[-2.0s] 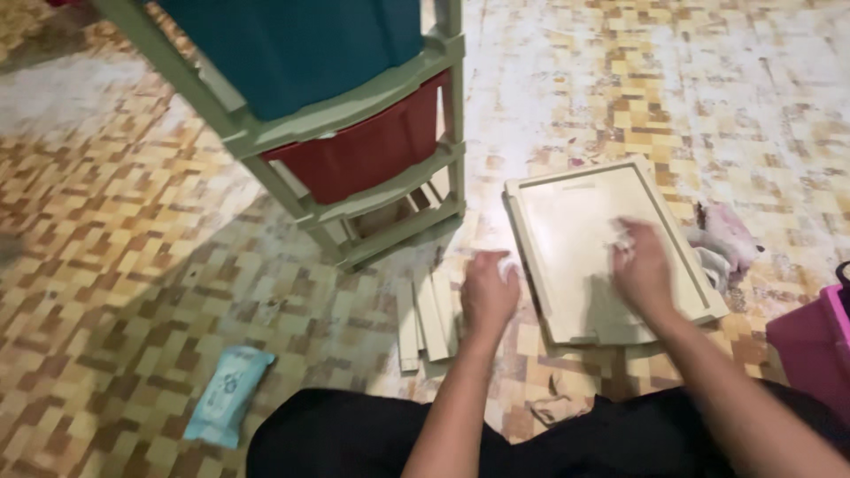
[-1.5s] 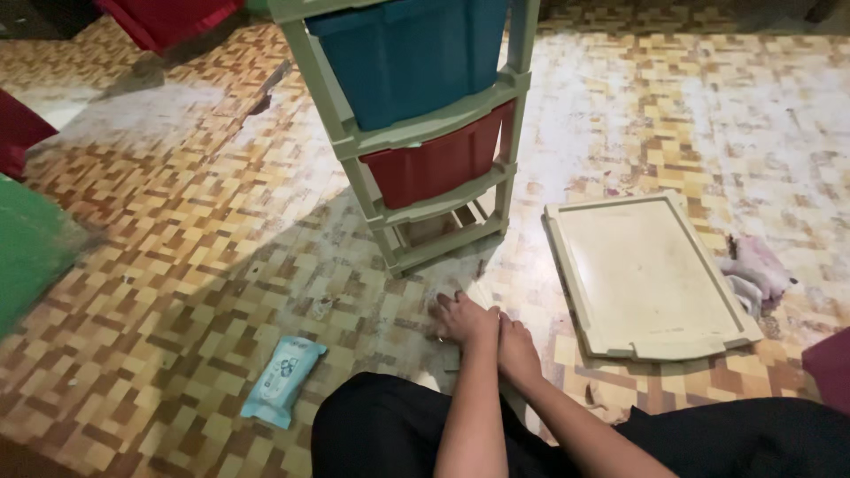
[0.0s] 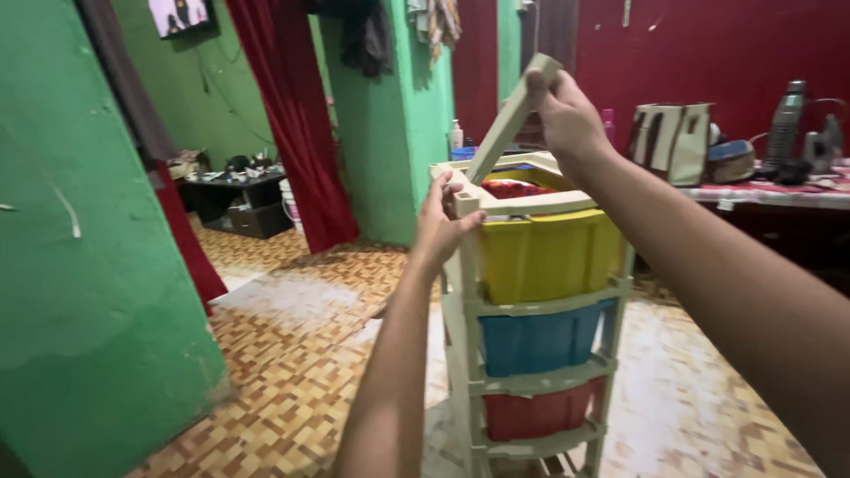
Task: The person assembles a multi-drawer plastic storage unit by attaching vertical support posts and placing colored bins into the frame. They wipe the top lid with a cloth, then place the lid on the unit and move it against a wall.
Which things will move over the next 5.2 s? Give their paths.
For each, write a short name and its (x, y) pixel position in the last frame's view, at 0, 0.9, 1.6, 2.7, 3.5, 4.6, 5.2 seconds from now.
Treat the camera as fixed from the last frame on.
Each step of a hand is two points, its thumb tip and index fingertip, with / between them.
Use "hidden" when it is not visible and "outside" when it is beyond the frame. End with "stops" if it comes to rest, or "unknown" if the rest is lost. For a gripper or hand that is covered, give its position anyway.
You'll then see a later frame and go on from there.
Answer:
beige support post: (511, 119) (466, 142) (469, 152) hidden hidden (448, 134) (448, 134)
beige support post: outside outside outside outside outside (677, 101) (661, 112)
left hand: (484, 213)/(450, 170) (463, 178)/(463, 176) (465, 194)/(461, 191) (555, 313)/(557, 283) outside (657, 210)/(630, 175) (643, 229)/(619, 181)
right hand: (532, 72)/(520, 81) (456, 111)/(459, 121) (474, 144)/(477, 134) (665, 314)/(665, 307) outside (660, 102)/(654, 101) (642, 108)/(637, 109)

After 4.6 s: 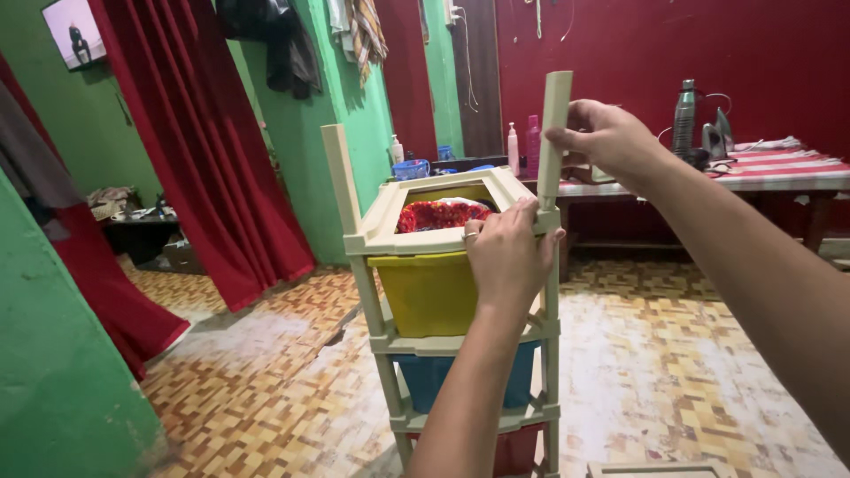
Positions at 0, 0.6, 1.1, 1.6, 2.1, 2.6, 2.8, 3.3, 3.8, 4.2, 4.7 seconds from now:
plastic drawer storage unit: (458, 348) (458, 348) (458, 348) (458, 348) (463, 351) (457, 355) (452, 359) (458, 374) (439, 359) stops
beige support post: (552, 139) (546, 146) (541, 149) (297, 207) stops
beige support post: outside outside outside outside outside outside outside outside outside (606, 449) (618, 353)
left hand: (563, 236)/(533, 203) (554, 256)/(525, 208) (548, 206)/(527, 183) (548, 207)/(530, 194) (493, 282)/(447, 249) (381, 314)/(358, 287) (327, 301)/(294, 298) (380, 340)/(335, 315) outside (547, 423)/(554, 411) (554, 359)/(555, 338)
right hand: (550, 130)/(549, 125) (537, 136)/(536, 133) (537, 169)/(529, 169) (540, 232)/(528, 229) (539, 291)/(532, 278) (419, 387)/(474, 325) (425, 407)/(427, 357) (545, 323)/(552, 300) outside (626, 467)/(632, 460) (691, 346)/(668, 322)

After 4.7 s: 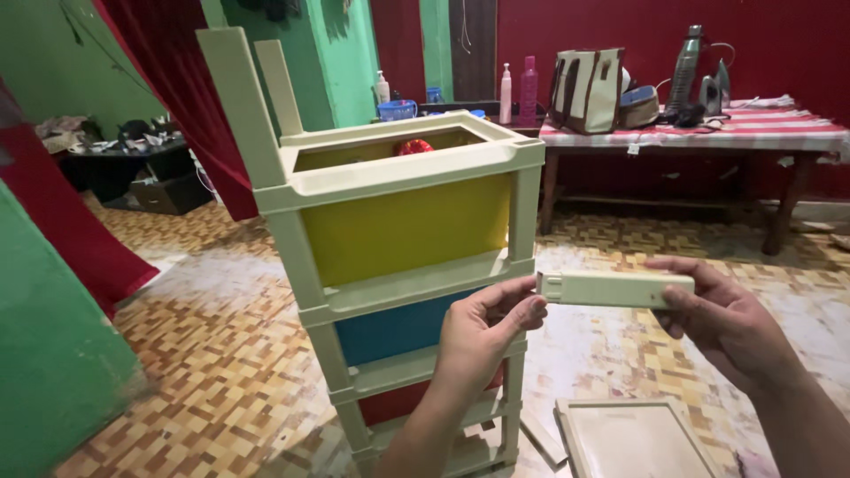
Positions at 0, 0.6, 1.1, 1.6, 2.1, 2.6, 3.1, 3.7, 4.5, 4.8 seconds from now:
plastic drawer storage unit: (414, 312) (414, 312) (414, 312) (414, 312) (414, 312) (381, 301) (385, 368) (353, 220) stops
beige support post: (615, 289) (662, 270) (692, 132) (544, 60) (543, 63) (303, 35) stops
beige support post: (542, 439) (542, 439) hidden hidden hidden hidden hidden (543, 432) (616, 115) (493, 34)
left hand: (536, 301)/(537, 280) (557, 309)/(529, 249) (545, 212)/(526, 164) (510, 198)/(504, 150) (523, 201)/(506, 134) (450, 189)/(427, 152) (286, 177)/(281, 178) (560, 370)/(556, 322) (496, 149)/(455, 99) (468, 175)/(446, 128)
right hand: (675, 289)/(653, 265) (686, 251)/(660, 197) (709, 118)/(689, 119) (514, 65)/(559, 37) (506, 128)/(517, 136) (438, 308)/(484, 253) (378, 384)/(405, 319) (554, 425)/(557, 414) (583, 144)/(584, 136) (466, 81)/(480, 69)

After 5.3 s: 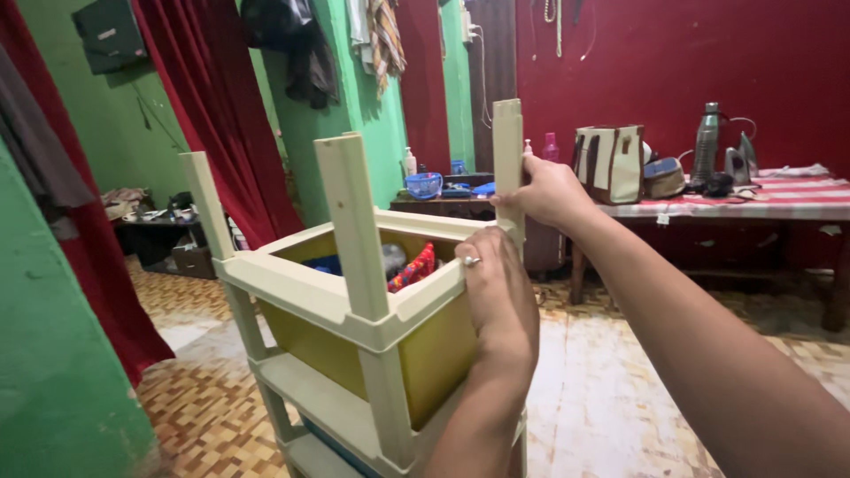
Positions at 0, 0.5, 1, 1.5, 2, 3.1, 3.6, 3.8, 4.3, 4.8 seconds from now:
beige support post: (509, 162) (516, 161) (539, 195) (528, 180) (511, 174) (514, 184) (517, 178) (456, 154) stops
left hand: (504, 269)/(481, 231) (512, 284)/(481, 231) (512, 282)/(487, 226) (516, 286)/(490, 229) (510, 288)/(489, 228) (518, 291)/(492, 226) (522, 282)/(500, 223) (531, 275)/(505, 225) outside outside
right hand: (492, 201)/(508, 171) (504, 198)/(513, 184) (559, 197)/(563, 169) (526, 155)/(527, 152) (504, 159)/(504, 150) (501, 166)/(499, 162) (508, 191)/(485, 120) (609, 312)/(589, 258) outside outside

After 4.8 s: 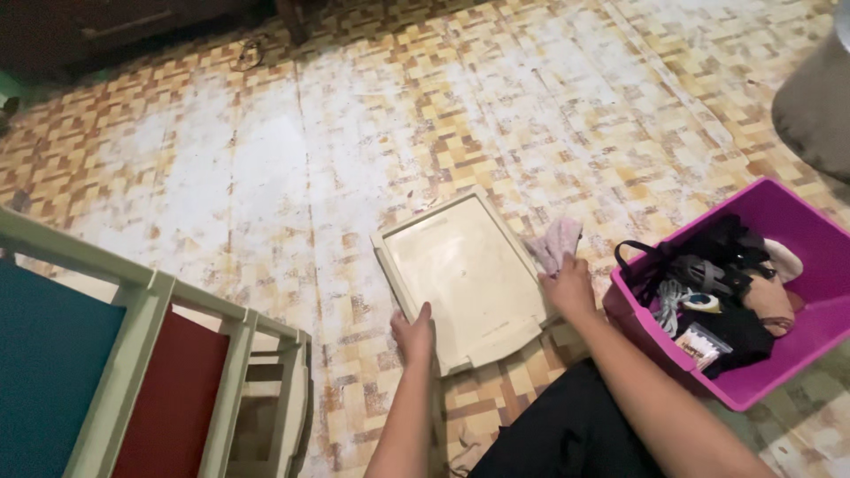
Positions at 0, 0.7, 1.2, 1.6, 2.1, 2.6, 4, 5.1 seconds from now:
plastic drawer storage unit: (120, 378) (120, 378) outside (87, 239) outside outside outside outside
beige plastic lid: (462, 281) outside stops
pink plastic bin: (728, 292) (589, 250) (475, 262) (399, 249) (212, 296) (185, 182) outside hidden
pale pink cloth: (555, 246) hidden hidden hidden (463, 322) stops
left hand: (428, 304)/(395, 311) (232, 435)/(189, 452) (113, 370)/outside (237, 214)/(118, 166) outside outside outside unknown
right hand: (539, 270)/(561, 247) (537, 270)/(545, 262) (478, 273)/(463, 247) (445, 254)/(415, 225) (316, 250)/(238, 216) (223, 199)/(184, 188) outside unknown

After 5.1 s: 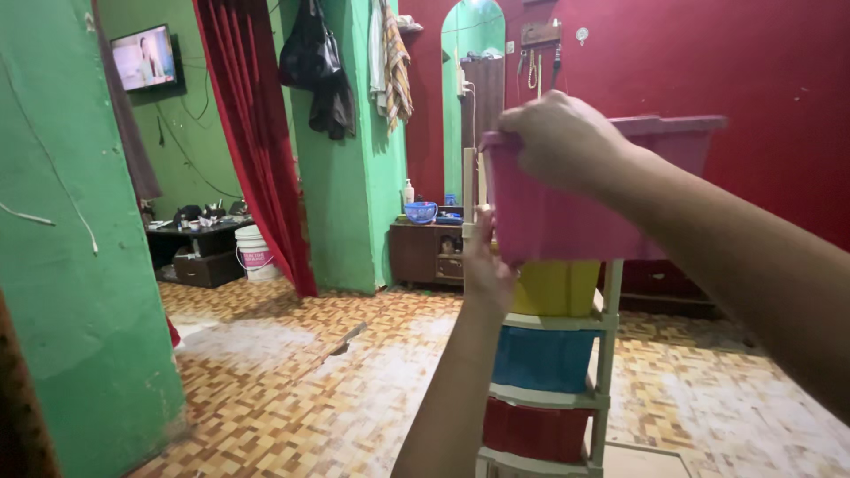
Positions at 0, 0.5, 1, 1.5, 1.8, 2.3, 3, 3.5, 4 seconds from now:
plastic drawer storage unit: (545, 352) (545, 352) (545, 352) (545, 352) (545, 352) (530, 354) (454, 368) (227, 388) (187, 423)
pink plastic bin: (598, 189) (538, 204) (536, 197) (526, 197) (527, 203) (522, 223) (522, 223) (522, 223) hidden
left hand: (480, 211)/(502, 208) (498, 244)/(470, 234) (499, 246)/(458, 231) (496, 250)/(442, 232) (494, 265)/(438, 249) (474, 358)/(449, 350) (428, 379)/(376, 381) (219, 408)/(156, 443) outside
right hand: (523, 143)/(511, 154) (477, 178)/(477, 152) (505, 167)/(496, 151) (503, 169)/(489, 150) (523, 199)/(521, 171) (602, 438)/(617, 428) (516, 405)/(502, 402) (322, 400)/(319, 398) outside

